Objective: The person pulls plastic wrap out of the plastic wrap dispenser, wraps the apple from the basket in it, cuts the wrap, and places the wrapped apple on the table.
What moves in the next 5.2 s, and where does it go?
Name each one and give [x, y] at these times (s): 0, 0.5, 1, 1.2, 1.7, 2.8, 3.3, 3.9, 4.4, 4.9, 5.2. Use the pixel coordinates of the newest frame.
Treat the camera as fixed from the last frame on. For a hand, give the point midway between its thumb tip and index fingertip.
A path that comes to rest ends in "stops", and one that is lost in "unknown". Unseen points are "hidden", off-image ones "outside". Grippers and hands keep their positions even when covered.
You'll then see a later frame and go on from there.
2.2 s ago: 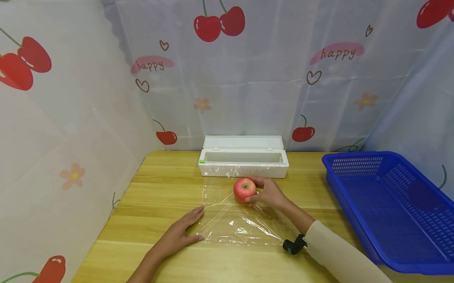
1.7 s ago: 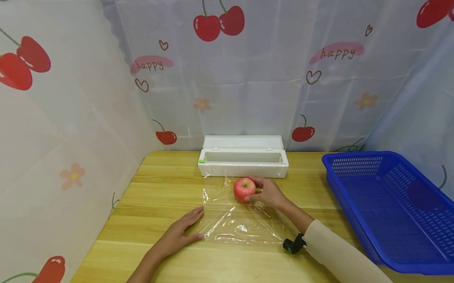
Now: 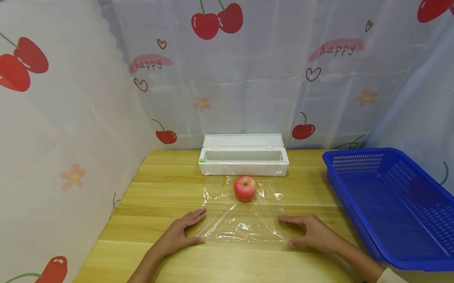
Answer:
clear plastic wrap sheet: [242, 211] [242, 211] [243, 209] [243, 207] [243, 205] [244, 189] stops
left hand: [207, 227] [207, 230] [205, 230] [204, 228] [203, 221] [207, 188] [209, 181] [210, 177] [210, 181] [205, 178] [203, 175]
right hand: [284, 230] [284, 233] [286, 233] [287, 233] [288, 226] [287, 186] [285, 180] [283, 180] [283, 183] [287, 178] [290, 174]

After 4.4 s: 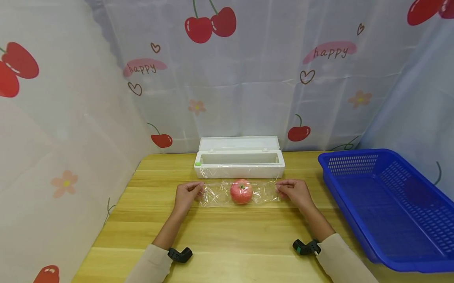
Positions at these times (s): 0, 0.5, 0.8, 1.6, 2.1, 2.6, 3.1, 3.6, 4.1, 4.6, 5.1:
left hand: [206, 184] [201, 181] [199, 178] [227, 183] [239, 187] [243, 190] [242, 190] [240, 190] [239, 190] [238, 188] [241, 195]
right hand: [279, 185] [283, 181] [286, 176] [264, 178] [251, 185] [246, 188] stops

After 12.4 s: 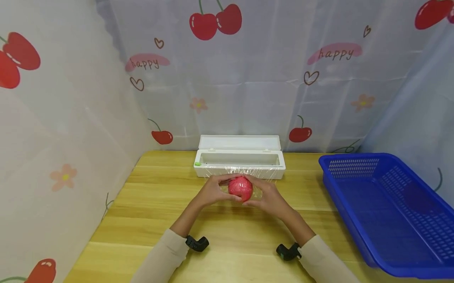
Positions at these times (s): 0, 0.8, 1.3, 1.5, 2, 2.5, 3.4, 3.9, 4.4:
left hand: [243, 188] [242, 187] [243, 188] [242, 189] [241, 191] [238, 194] [241, 196] stops

